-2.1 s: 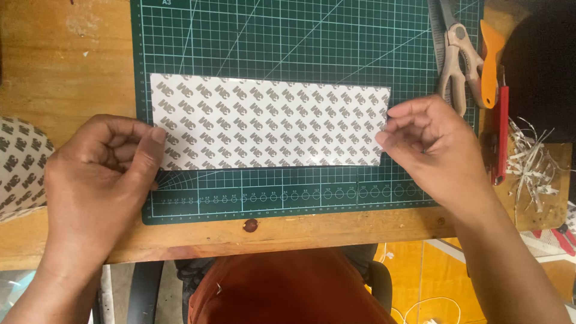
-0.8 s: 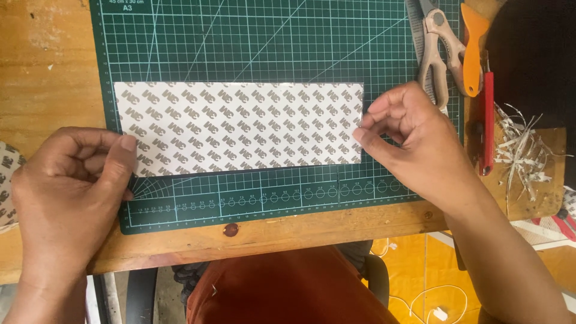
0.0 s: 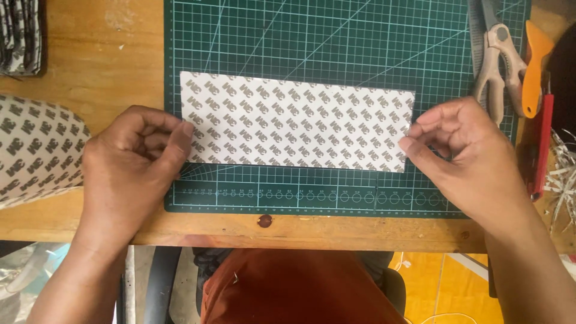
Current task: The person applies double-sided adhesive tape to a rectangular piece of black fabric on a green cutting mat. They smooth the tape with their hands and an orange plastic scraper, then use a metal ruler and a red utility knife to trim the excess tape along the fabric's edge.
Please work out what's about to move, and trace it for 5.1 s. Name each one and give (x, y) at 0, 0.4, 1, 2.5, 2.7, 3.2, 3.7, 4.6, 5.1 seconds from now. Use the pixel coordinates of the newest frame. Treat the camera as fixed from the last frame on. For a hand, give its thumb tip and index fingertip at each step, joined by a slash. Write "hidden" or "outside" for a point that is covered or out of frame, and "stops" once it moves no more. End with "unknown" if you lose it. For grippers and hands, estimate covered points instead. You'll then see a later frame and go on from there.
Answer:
white 3M-printed adhesive tape sheet with black fabric: (297, 124) (299, 125) (303, 126) (294, 125) (292, 126) (289, 130) (273, 128) (289, 127) (295, 129)
left hand: (188, 128)/(182, 131) (194, 136)/(186, 135) (192, 136)/(185, 139) (193, 135)/(184, 134) (191, 135)/(183, 132) (181, 134)/(171, 131) (150, 132)/(145, 137) (173, 132)/(160, 132) (185, 133)/(175, 131)

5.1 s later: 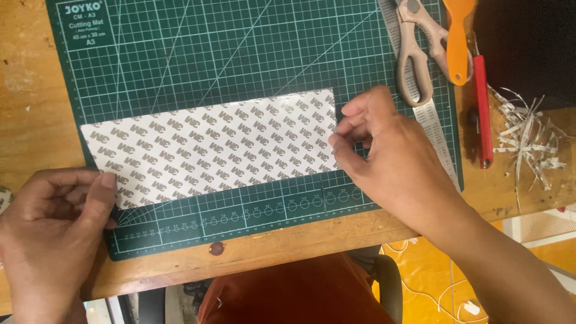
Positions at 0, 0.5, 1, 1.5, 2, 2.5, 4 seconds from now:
right hand: (334, 148)/(348, 118) (332, 143)/(349, 113) (331, 142)/(348, 116) (330, 144)/(347, 117) (333, 146)/(341, 111) (337, 145)/(329, 120) (332, 145)/(332, 107)

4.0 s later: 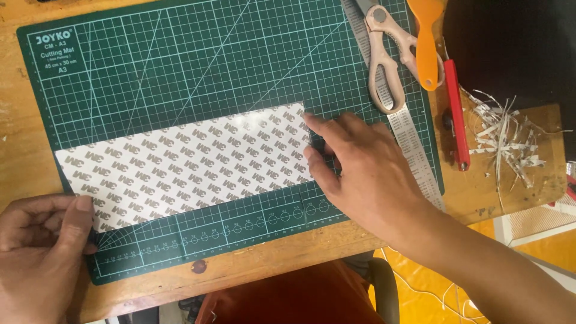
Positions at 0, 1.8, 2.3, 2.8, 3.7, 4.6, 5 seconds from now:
white 3M-printed adhesive tape sheet with black fabric: (193, 167) (218, 153) (192, 166) (197, 165) (202, 157) (200, 159) (196, 159)
right hand: (309, 155)/(307, 117) (316, 147)/(305, 98) (309, 157)/(310, 90) (311, 156)/(308, 95) (313, 147)/(296, 112) (317, 149)/(300, 118) (317, 152)/(297, 128)

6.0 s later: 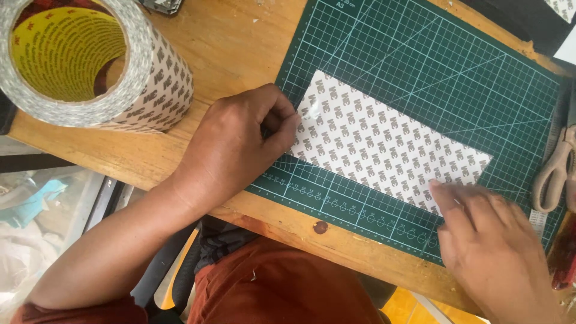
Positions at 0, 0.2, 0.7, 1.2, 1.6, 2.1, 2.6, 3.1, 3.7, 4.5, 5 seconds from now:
white 3M-printed adhesive tape sheet with black fabric: (389, 144) (386, 145) (385, 146) (382, 147) (381, 148) (381, 148) (379, 150) (379, 151) (392, 150) (408, 149) (401, 150)
left hand: (295, 122)/(288, 129) (296, 124)/(288, 130) (292, 123)/(284, 129) (290, 124)/(282, 131) (289, 124)/(280, 131) (290, 122)/(277, 133) (286, 126)/(278, 134) (291, 125)/(281, 134) (293, 125)/(287, 132) (299, 123)/(293, 123) (298, 122)/(291, 125)
right hand: (450, 225)/(431, 185) (430, 227)/(408, 181) (421, 222)/(397, 180) (408, 224)/(383, 178) (392, 221)/(362, 173) (396, 215)/(356, 169) (356, 205)/(330, 159) (349, 194)/(308, 154) (339, 208)/(348, 153) (451, 121)/(477, 10) (381, 97)/(418, 20)

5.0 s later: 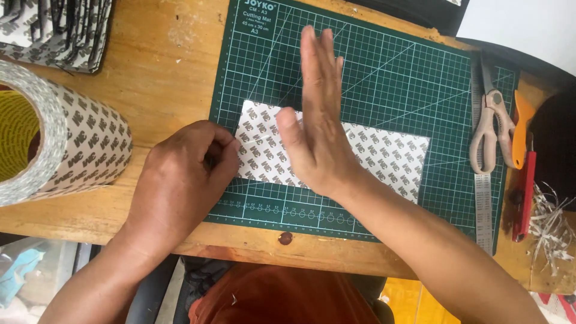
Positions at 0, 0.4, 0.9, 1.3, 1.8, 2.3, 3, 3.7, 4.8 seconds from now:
white 3M-printed adhesive tape sheet with black fabric: (330, 154) (326, 150) (323, 150) (318, 150) (325, 151) (330, 149) (330, 150) (331, 153) (330, 159)
left hand: (235, 146)/(229, 151) (236, 146)/(230, 151) (238, 147)/(233, 150) (233, 146)/(229, 152) (234, 147)/(232, 152) (233, 146)/(229, 157) (231, 146)/(223, 158) (422, 213)/(423, 113) (230, 24)/(281, 37)
right hand: (291, 113)/(311, 38) (414, 100)/(412, 46) (380, 116)/(395, 66) (396, 129)/(420, 91) (392, 136)/(402, 125) (324, 162)/(336, 156) (323, 169)/(318, 145) (331, 171)/(330, 147) (401, 126)/(399, 127)

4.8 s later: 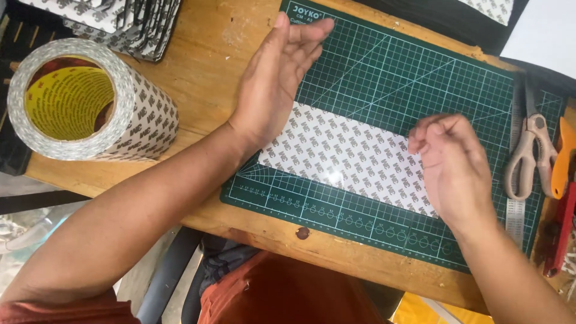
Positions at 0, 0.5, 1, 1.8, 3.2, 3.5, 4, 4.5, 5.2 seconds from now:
white 3M-printed adhesive tape sheet with black fabric: (356, 159) (337, 153) (352, 156) (359, 163) (375, 157) (367, 158) (361, 151) stops
left hand: (279, 25)/(323, 40) (344, 99)/(353, 61) (382, 76)/(395, 40) (326, 101)/(323, 47) (371, 98)/(380, 67) (320, 79)/(346, 55) (286, 63)/(328, 46) (299, 68)/(337, 60) (264, 51)/(316, 45)
right hand: (431, 137)/(429, 138) (414, 86)/(411, 83) (388, 93)/(408, 61) (420, 100)/(440, 67) (457, 108)/(434, 61) (528, 121)/(470, 77) outside/(538, 101) (385, 124)/(409, 84) (394, 124)/(417, 82)

